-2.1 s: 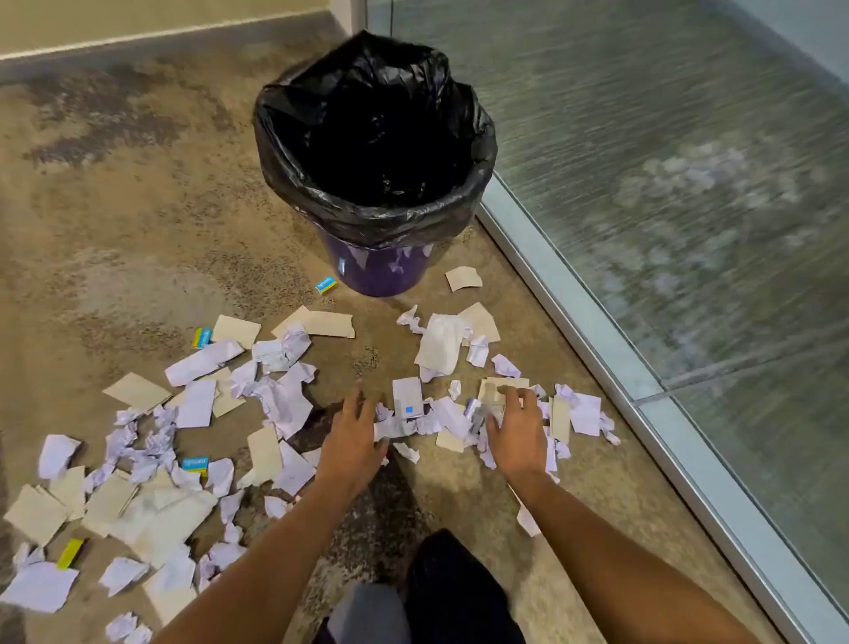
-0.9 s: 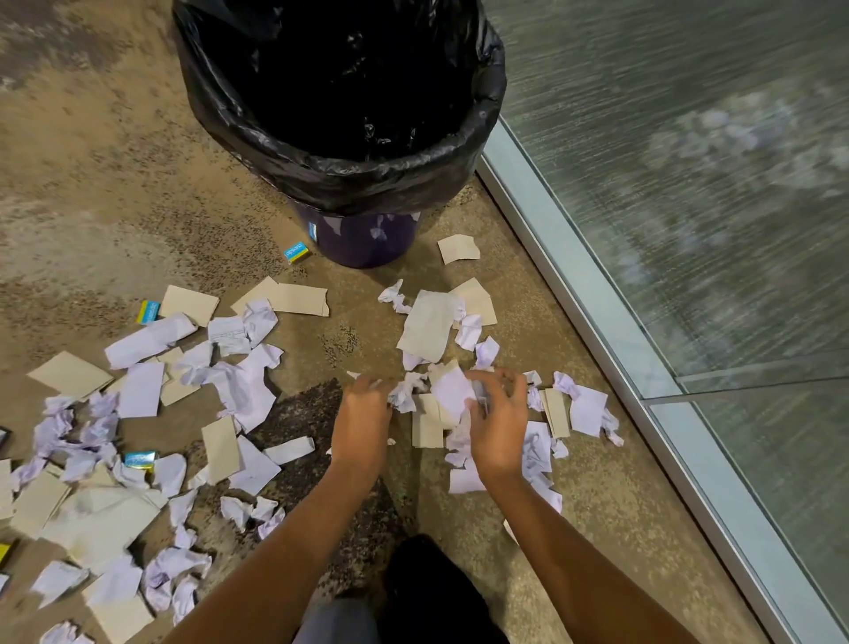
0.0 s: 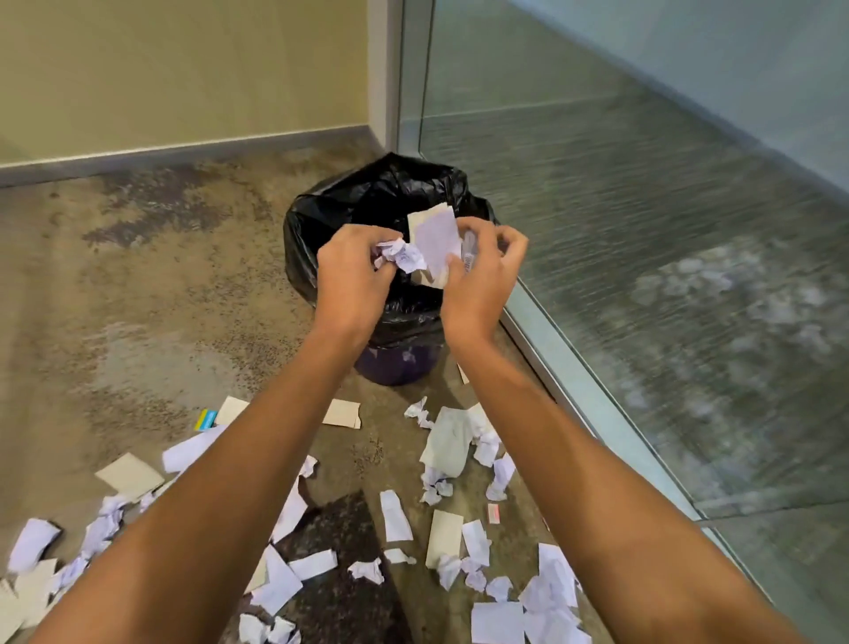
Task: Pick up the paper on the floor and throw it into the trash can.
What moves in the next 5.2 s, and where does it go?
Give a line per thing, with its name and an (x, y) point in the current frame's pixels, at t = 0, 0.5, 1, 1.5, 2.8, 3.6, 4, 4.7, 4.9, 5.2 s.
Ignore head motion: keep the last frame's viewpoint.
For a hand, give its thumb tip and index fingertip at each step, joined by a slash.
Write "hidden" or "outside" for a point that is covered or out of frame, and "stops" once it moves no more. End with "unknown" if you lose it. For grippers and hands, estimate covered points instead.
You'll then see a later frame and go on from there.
white paper strip: (394, 515) (394, 515) (394, 515) (425, 518) (442, 411) (381, 296) hidden hidden hidden hidden
bunch of white paper scraps: (550, 598) (550, 598) (550, 598) (546, 574) (515, 446) (429, 257) hidden hidden hidden hidden
flat white paper scrap: (276, 582) (276, 582) (276, 582) (276, 582) (276, 582) (276, 582) (276, 582) (276, 582) (289, 577) (294, 589)
crumpled white paper wad: hidden hidden hidden hidden (456, 550) (456, 550) (456, 550) (454, 547) (437, 549) (421, 556)
left hand: (383, 263)/(400, 243) (380, 298)/(393, 283) (424, 545)/(419, 497) (466, 588)/(455, 514) (435, 425)/(439, 389) (385, 271)/(376, 244) (334, 344)/(339, 338) (286, 605)/(224, 558) (317, 612)/(274, 546) (280, 625)/(284, 560)
right hand: (455, 257)/(460, 223) (463, 281)/(452, 263) (512, 520)/(509, 500) (488, 602)/(533, 555) (515, 412)/(515, 403) (421, 262)/(431, 222) (460, 330)/(448, 314) (432, 561)/(470, 517) (400, 588)/(422, 534) (414, 606)/(407, 562)

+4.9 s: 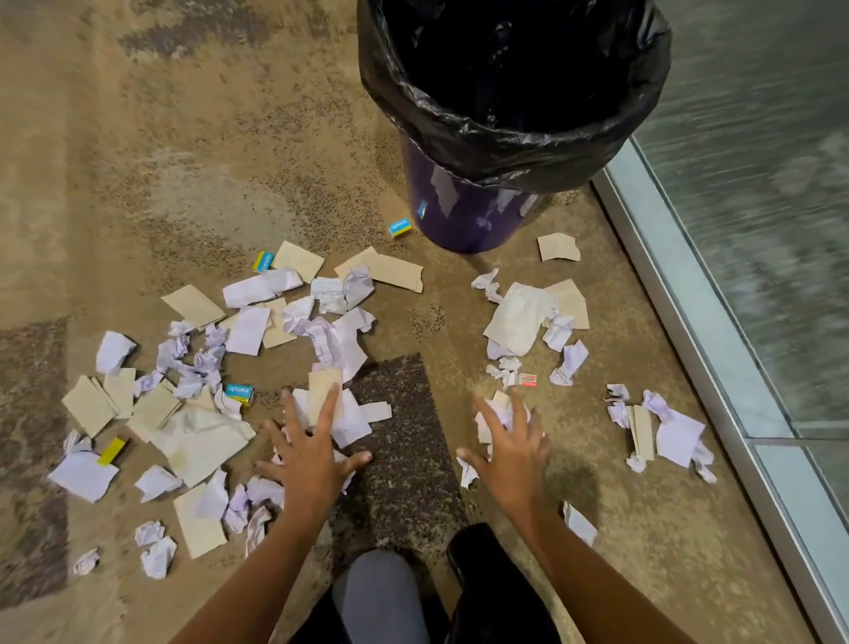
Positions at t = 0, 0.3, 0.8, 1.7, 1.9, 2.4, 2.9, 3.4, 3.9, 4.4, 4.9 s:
flat white paper scrap: (348, 418) (352, 429) (322, 403) (495, 9) (499, 58) hidden hidden hidden hidden hidden hidden
crumpled white paper wad: (496, 418) (478, 422) (518, 418) (572, 37) (537, 83) hidden hidden hidden hidden hidden hidden
bunch of small crumpled papers: (330, 462) (330, 462) (330, 462) (330, 462) (330, 462) (330, 462) (330, 462) (319, 469) (326, 471) (344, 469) (373, 322)
bunch of small crumpled papers: hidden hidden (504, 477) (504, 477) (504, 477) (504, 477) (504, 477) (509, 478) (464, 471) (476, 471) (524, 341)
left hand: (373, 452)/(334, 389) (338, 456)/(342, 403) (313, 409)/(306, 386) (491, 28)/outside (486, 46)/(467, 13) (436, 222)/(445, 213) (322, 452)/(309, 438) (366, 488)/(339, 448) (342, 501)/(339, 450) (332, 489)/(330, 473) (387, 308)/(378, 299)
right hand: (454, 446)/(479, 403) (464, 463)/(461, 425) (520, 419)/(513, 400) (572, 44)/(585, 4) (561, 56)/(577, 13) (583, 192)/(567, 178) (550, 479)/(573, 458) (498, 479)/(528, 453) (465, 488)/(456, 469) (481, 484)/(477, 471) (512, 323)/(515, 314)

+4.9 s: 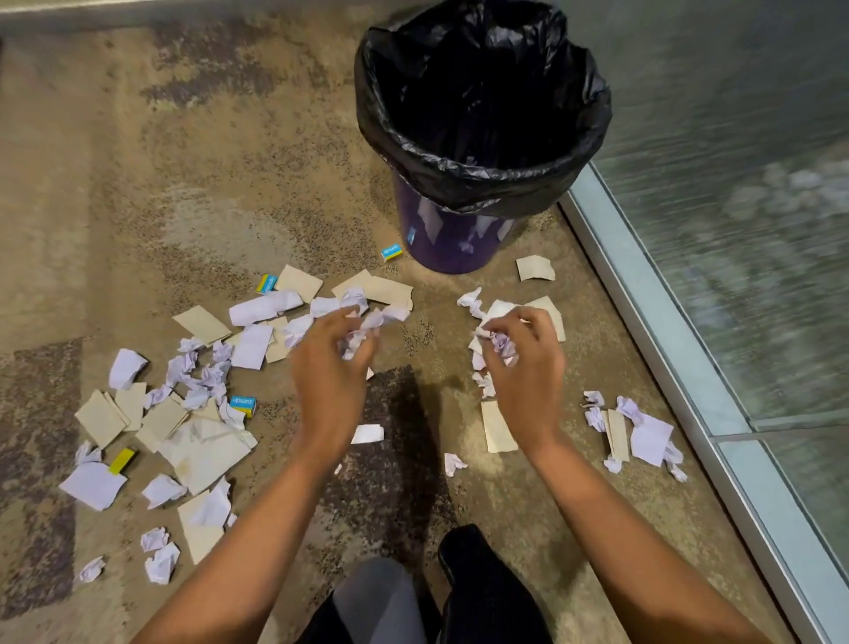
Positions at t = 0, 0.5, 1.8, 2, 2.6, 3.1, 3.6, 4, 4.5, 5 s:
bunch of small crumpled papers: (367, 327) (465, 103) hidden hidden hidden hidden hidden hidden hidden hidden
bunch of small crumpled papers: (499, 344) (503, 105) hidden hidden hidden hidden hidden hidden hidden hidden
white paper strip: (366, 433) (366, 433) (366, 433) (366, 433) (335, 467) (336, 476) (339, 472) (350, 479) (389, 515) (387, 400)
beige rectangular card: (499, 426) (499, 426) (493, 411) (461, 430) (472, 454) (445, 469) (417, 473) (428, 467) (421, 483) (459, 372)
left hand: (379, 315)/(371, 308) (467, 103)/(458, 95) (378, 455)/(347, 406) (377, 467)/(363, 418) (323, 503)/(345, 443) (319, 516)/(336, 472) (327, 485)/(337, 470) (345, 491)/(351, 475) (375, 520)/(377, 515) (397, 394)/(397, 389)
right hand: (488, 327)/(489, 319) (502, 109)/(509, 93) (440, 432)/(466, 400) (412, 469)/(418, 423) (460, 489)/(453, 451) (448, 510)/(434, 471) (442, 519)/(427, 496) (431, 509)/(427, 485) (436, 526)/(421, 501) (465, 386)/(453, 377)

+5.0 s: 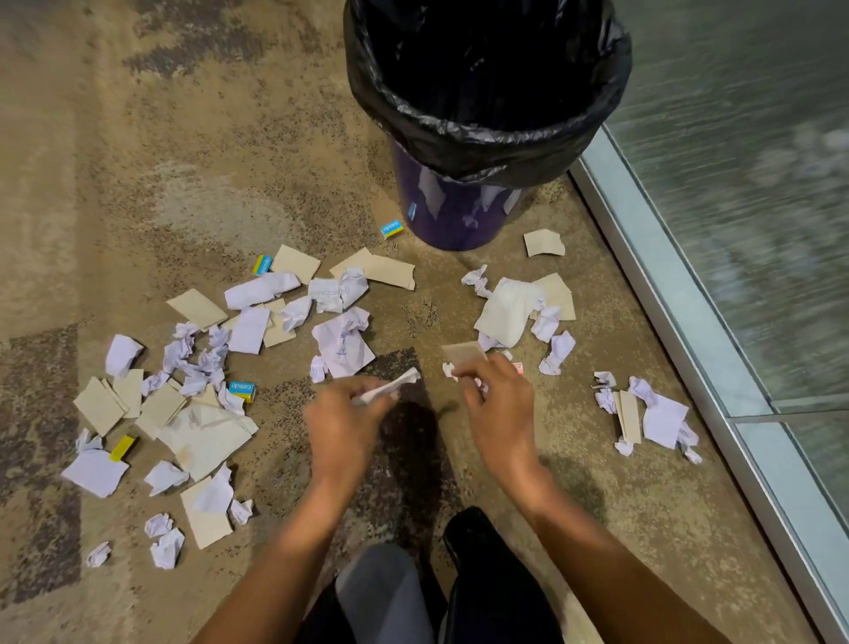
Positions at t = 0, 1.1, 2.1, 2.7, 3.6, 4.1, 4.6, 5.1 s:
off-white tissue sheet: (508, 311) (508, 311) (516, 313) (470, 300) (434, 300) (478, 13) hidden hidden
crumpled white paper: (557, 352) (557, 352) hidden (517, 348) (531, 359) (579, 55) hidden hidden
left hand: (398, 380)/(397, 375) (494, 113)/(499, 104) (515, 334)/(510, 282) (462, 311)/(468, 300) (437, 303)/(431, 290) (496, 21)/(484, 16) (487, 27)/(473, 56) (439, 295)/(441, 299)
right hand: (469, 370)/(457, 361) (598, 141)/(575, 126) (513, 330)/(526, 289) (486, 373)/(499, 332) (532, 366)/(524, 355) (555, 69)/(551, 51) (587, 62)/(562, 41) (577, 310)/(565, 295)

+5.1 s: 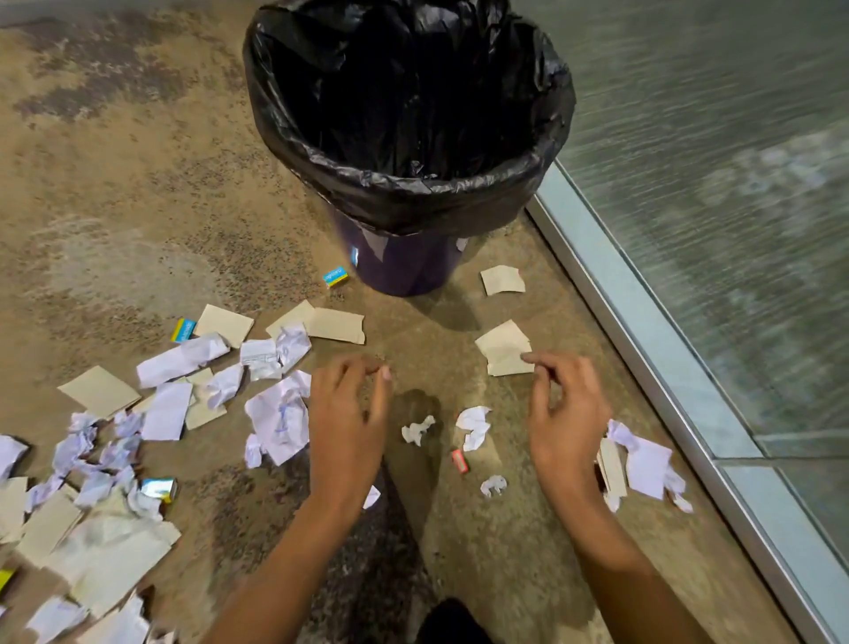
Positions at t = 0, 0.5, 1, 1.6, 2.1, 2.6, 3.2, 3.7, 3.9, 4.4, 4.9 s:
folded white paper scrap: (370, 497) (364, 492) (371, 482) (430, 443) (430, 450) (423, 471) (439, 282) (396, 96) (387, 152) hidden hidden
bunch of white and beige paper scraps: (635, 465) (622, 451) (577, 448) (564, 467) (542, 479) (561, 500) (553, 290) (457, 47) outside (529, 164) (504, 78)
small crumpled white paper: hidden hidden hidden (538, 424) (509, 415) stops
left hand: (383, 367)/(387, 369) (375, 502)/(376, 449) (380, 488)/(378, 469) (428, 450)/(425, 423) (414, 455)/(418, 434) (414, 477)/(418, 454) (432, 289)/(429, 254) (403, 96)/(390, 60) (390, 106)/(381, 81) (445, 276)/(444, 269) (442, 311)/(447, 302)
right hand: (544, 369)/(530, 353) (572, 445)/(618, 419) (580, 465)/(573, 444) (483, 459)/(523, 422) (511, 508)/(510, 475) (571, 528)/(557, 485) (549, 309)/(542, 274) (448, 78)/(454, 69) (456, 68)/(447, 60) (554, 224)/(519, 191) (509, 160)/(486, 117)

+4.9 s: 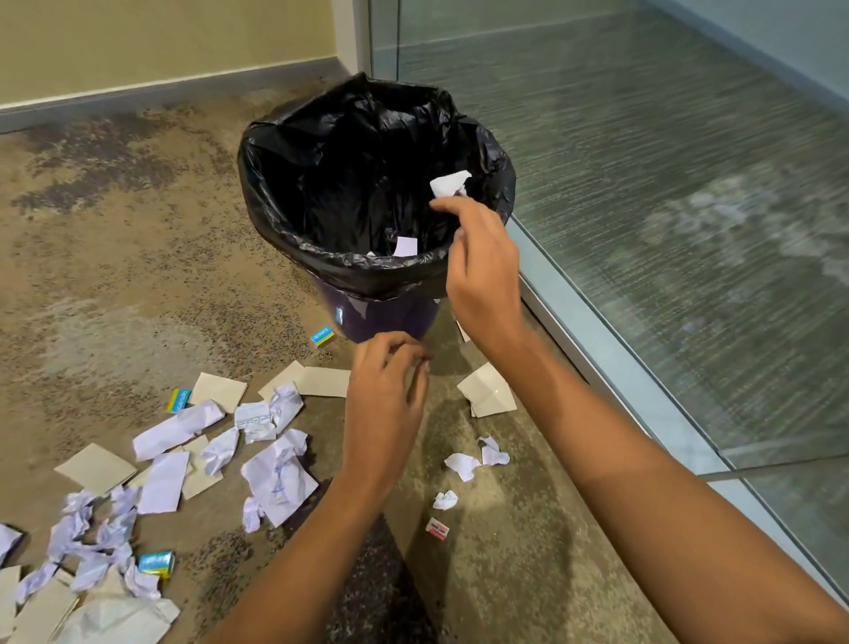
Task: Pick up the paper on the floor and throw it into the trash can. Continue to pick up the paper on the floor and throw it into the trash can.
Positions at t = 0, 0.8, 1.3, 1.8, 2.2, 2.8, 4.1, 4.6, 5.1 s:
small red and white box: (436, 528) hidden hidden hidden hidden (392, 321) hidden hidden hidden
small crumpled white paper: (462, 466) (462, 466) (462, 466) (468, 475) (434, 474) (408, 277) hidden hidden hidden
small crumpled white paper: (494, 451) (494, 451) (494, 451) (494, 451) (485, 449) (496, 279) hidden hidden hidden
small twisted white paper: (630, 508) (630, 508) (582, 519) (544, 531) (526, 460) (482, 298) hidden hidden hidden
left hand: (420, 363)/(424, 355) (473, 527)/(448, 452) (423, 529)/(445, 453) (446, 497)/(458, 463) (427, 494)/(425, 477) (396, 299)/(393, 282) (276, 444)/(297, 434) outside outside
right hand: (464, 236)/(442, 204) (548, 456)/(549, 428) (561, 513)/(583, 483) (536, 524)/(529, 498) (495, 474)/(476, 445) (487, 292)/(474, 263) (406, 385)/(385, 378) (260, 600)/(235, 600) outside

